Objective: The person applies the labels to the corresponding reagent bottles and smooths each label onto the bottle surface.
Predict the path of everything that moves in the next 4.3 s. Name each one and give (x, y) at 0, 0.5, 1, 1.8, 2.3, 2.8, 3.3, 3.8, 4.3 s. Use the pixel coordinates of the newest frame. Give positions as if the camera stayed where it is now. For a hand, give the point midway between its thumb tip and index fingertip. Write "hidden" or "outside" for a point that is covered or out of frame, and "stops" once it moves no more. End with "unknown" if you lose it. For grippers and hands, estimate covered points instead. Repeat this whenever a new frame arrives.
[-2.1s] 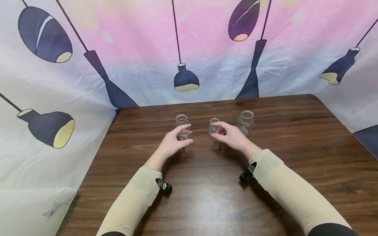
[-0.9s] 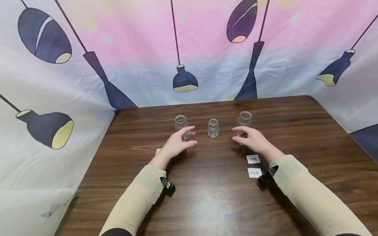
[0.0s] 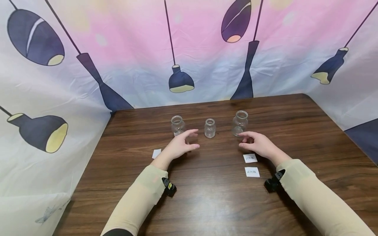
white printed label: (250, 158) (250, 158) (250, 158) (250, 155) (248, 153) (249, 153) (248, 150) (232, 144) (224, 140)
left hand: (194, 138) (195, 138) (194, 139) (194, 139) (197, 140) (197, 140) (199, 140) (204, 141) (209, 141)
right hand: (235, 140) (239, 145) (243, 150) (244, 156) (244, 155) (246, 154) (244, 152) (229, 145) (220, 142)

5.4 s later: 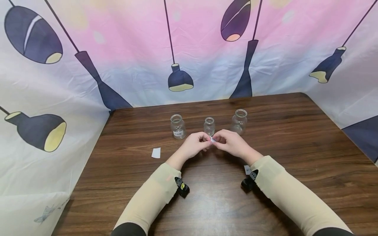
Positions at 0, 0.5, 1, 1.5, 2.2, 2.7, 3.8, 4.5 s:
white label backing paper: hidden hidden hidden hidden hidden (211, 141) (208, 141) (197, 141)
left hand: (207, 143) (207, 143) (207, 145) (207, 145) (207, 145) (205, 145) (198, 144) (187, 146)
right hand: (209, 142) (207, 143) (207, 145) (207, 145) (208, 144) (212, 143) (219, 141) (220, 141)

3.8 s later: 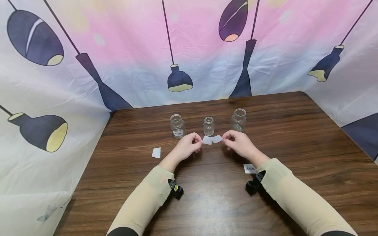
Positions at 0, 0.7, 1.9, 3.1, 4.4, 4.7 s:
white label backing paper: (207, 140) (197, 141) (180, 150) hidden (176, 148) (176, 148)
left hand: (197, 144) (187, 145) (169, 147) (200, 147) (207, 140) (206, 140)
right hand: (218, 141) (219, 140) (219, 140) (213, 140) (208, 143) (208, 143)

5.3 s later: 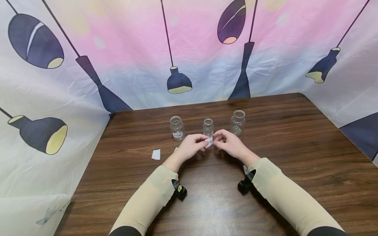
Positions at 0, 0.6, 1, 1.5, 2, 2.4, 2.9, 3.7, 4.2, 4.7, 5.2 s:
white printed label: (210, 142) (210, 141) (210, 140) (211, 138) (210, 136) stops
left hand: (205, 141) (205, 142) (204, 141) (202, 137) (201, 137) (200, 135) (199, 134) (199, 132) (199, 130) (199, 127) (202, 126)
right hand: (209, 140) (209, 143) (210, 141) (212, 139) (210, 136) (209, 134) (209, 134) (209, 134) (209, 134) (209, 128) (207, 128)

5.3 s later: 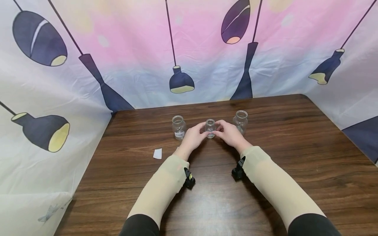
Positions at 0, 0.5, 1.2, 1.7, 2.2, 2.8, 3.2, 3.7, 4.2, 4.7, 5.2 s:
right hand: (209, 128) (210, 129) (210, 128) (208, 130) (209, 130) (208, 130) (209, 130) (209, 129) (209, 129) (214, 127) (219, 131)

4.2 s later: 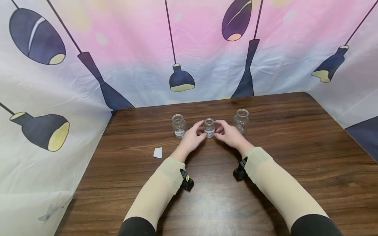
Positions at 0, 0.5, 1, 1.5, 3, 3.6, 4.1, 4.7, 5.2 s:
white printed label: hidden hidden (252, 170) (252, 170) (252, 170) (252, 167) (251, 163) (251, 158) (250, 157)
left hand: (200, 127) (199, 127) (199, 129) (197, 132) (194, 136) (193, 137) (192, 137) (194, 137) (197, 138)
right hand: (209, 128) (215, 126) (220, 130) (228, 136) (243, 157) (243, 160) (244, 161) (243, 160) (242, 158)

